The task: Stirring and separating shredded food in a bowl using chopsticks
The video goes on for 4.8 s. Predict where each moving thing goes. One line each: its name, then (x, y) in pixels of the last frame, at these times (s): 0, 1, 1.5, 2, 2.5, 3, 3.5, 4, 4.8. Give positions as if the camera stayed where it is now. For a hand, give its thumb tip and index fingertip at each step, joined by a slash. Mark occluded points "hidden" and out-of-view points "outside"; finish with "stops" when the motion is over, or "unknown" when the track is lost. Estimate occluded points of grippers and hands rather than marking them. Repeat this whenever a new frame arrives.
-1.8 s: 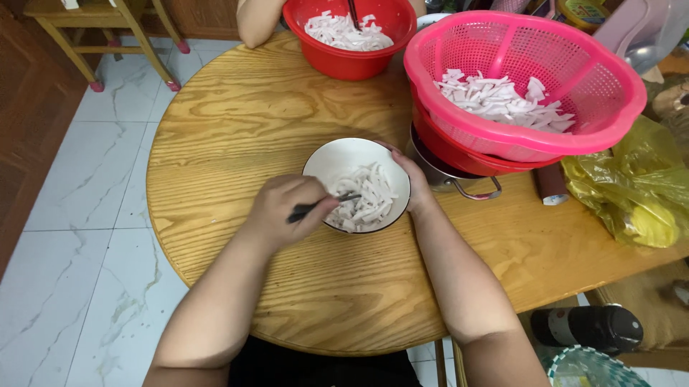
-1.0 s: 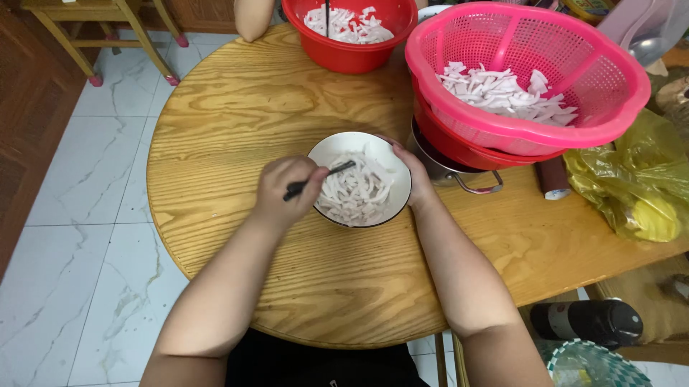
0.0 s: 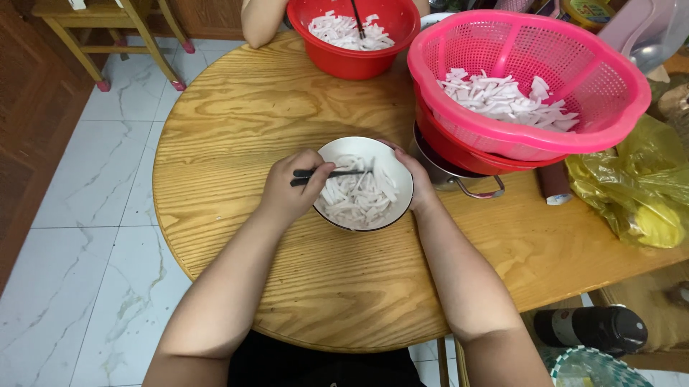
pair of black chopsticks: (327, 175) (320, 190) (300, 175) (317, 173) (334, 215) (329, 200) (297, 206) (306, 185) (335, 189)
left hand: (331, 165)/(322, 170) (333, 187)/(328, 191) (299, 147)/(300, 155) (317, 158)/(316, 160) (339, 206)/(335, 214) (348, 204)/(330, 207) (289, 174)/(291, 196) (308, 171)/(301, 184) (343, 185)/(332, 188)

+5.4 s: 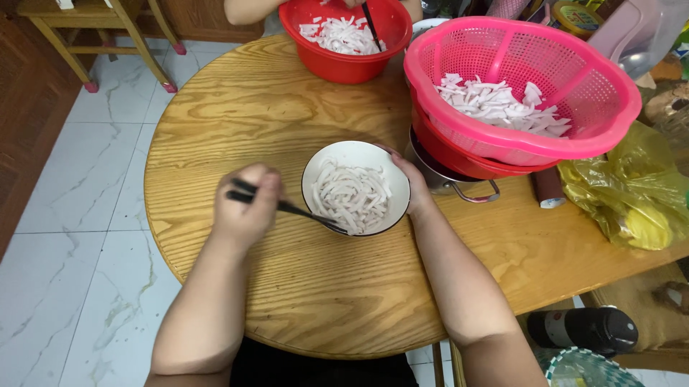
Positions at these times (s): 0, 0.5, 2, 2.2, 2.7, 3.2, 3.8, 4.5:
pair of black chopsticks: (286, 207) (312, 196) (308, 182) (302, 172) (339, 225) (327, 198) (296, 207) (330, 193)
left hand: (274, 174)/(280, 198) (318, 191)/(307, 197) (291, 147)/(300, 168) (271, 141)/(283, 163) (355, 224)/(340, 224) (347, 197)/(334, 197) (291, 187)/(293, 201) (343, 198)/(338, 190)

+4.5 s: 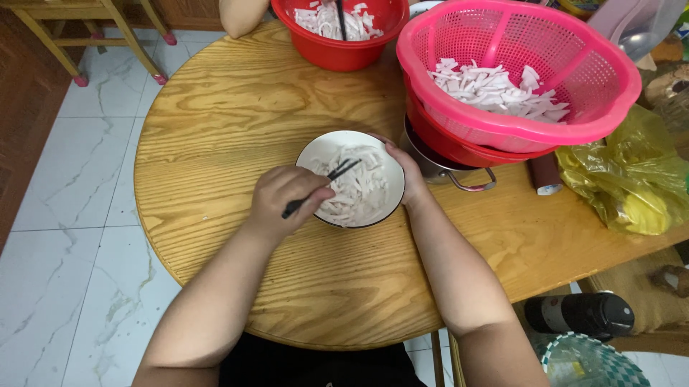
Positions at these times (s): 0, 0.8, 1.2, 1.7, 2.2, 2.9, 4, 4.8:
pair of black chopsticks: (321, 185) (330, 219) (327, 195) (313, 195) (289, 172) (278, 180) (292, 177) (277, 161)
left hand: (334, 189)/(329, 181) (341, 217)/(334, 218) (346, 204)/(324, 205) (317, 185)/(307, 193) (276, 136)/(285, 159) (269, 144)/(272, 167) (268, 130)/(278, 152) (259, 129)/(263, 148)

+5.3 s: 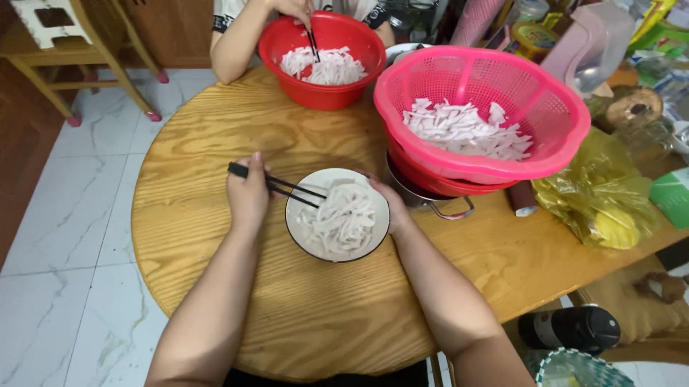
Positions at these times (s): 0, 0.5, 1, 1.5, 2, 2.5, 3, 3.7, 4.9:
pair of black chopsticks: (278, 186) (294, 203) (282, 202) (271, 200) (275, 200) (271, 191) (284, 195) (264, 203) (282, 226)
left hand: (255, 155)/(266, 168) (269, 164)/(279, 178) (274, 178)/(274, 192) (265, 169)/(264, 183) (244, 166)/(262, 183) (252, 156)/(265, 171) (251, 162)/(267, 175) (259, 184)/(264, 192) (281, 206)/(289, 218)
right hand: (370, 167)/(354, 175) (373, 180)/(359, 169) (373, 182)/(358, 169) (373, 180)/(358, 168) stops

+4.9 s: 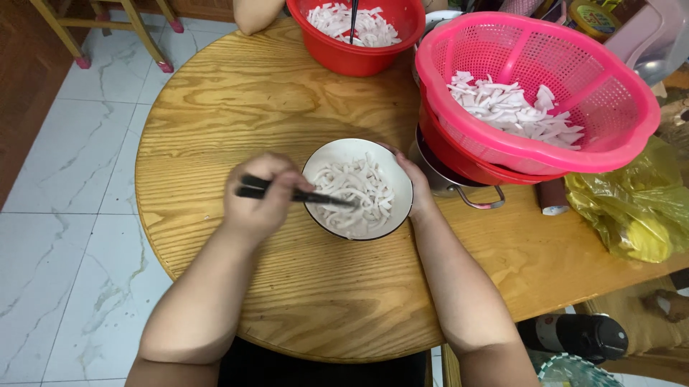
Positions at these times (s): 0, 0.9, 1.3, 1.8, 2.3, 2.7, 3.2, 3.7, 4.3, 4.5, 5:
pair of black chopsticks: (297, 195) (344, 185) (306, 180) (283, 156) (313, 169) (347, 196) (277, 186) (315, 180) (312, 196) (318, 227) (341, 205)
left hand: (299, 171)/(306, 187) (352, 182)/(345, 180) (310, 172)/(307, 169) (285, 127)/(288, 133) (313, 142)/(314, 142) (354, 181)/(356, 180) (270, 150)/(272, 158) (313, 150)/(320, 154) (318, 192)/(320, 193) (330, 224)/(325, 231) (356, 216)/(348, 212)

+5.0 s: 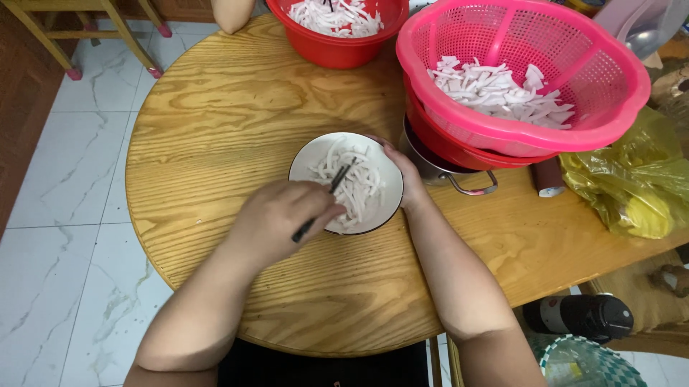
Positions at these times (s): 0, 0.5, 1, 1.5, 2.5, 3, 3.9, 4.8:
pair of black chopsticks: (324, 200) (309, 196) (305, 210) (305, 198) (275, 203) (313, 201) (270, 203) (305, 175)
left hand: (340, 210)/(331, 206) (319, 194)/(310, 197) (313, 193)/(300, 205) (311, 190)/(297, 202) (259, 171)/(271, 201) (329, 195)/(312, 201) (263, 171)/(264, 196) (314, 169)/(295, 179)

